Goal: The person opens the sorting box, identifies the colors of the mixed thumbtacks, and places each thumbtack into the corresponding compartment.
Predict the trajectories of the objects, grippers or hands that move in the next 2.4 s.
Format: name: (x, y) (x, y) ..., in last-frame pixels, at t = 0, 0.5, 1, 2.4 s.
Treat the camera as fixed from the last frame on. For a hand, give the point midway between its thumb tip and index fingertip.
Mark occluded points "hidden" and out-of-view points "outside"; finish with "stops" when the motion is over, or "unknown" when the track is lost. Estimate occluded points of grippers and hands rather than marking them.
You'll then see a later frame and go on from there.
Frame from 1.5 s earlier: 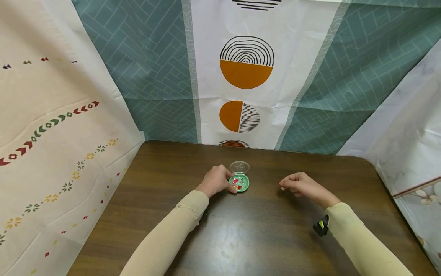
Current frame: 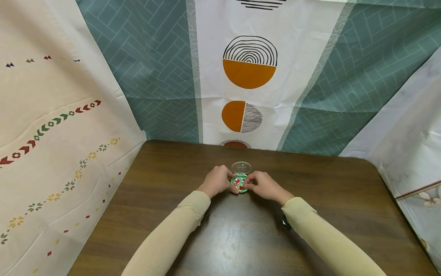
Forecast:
right hand: (243, 187) (244, 186) (251, 161) (245, 182)

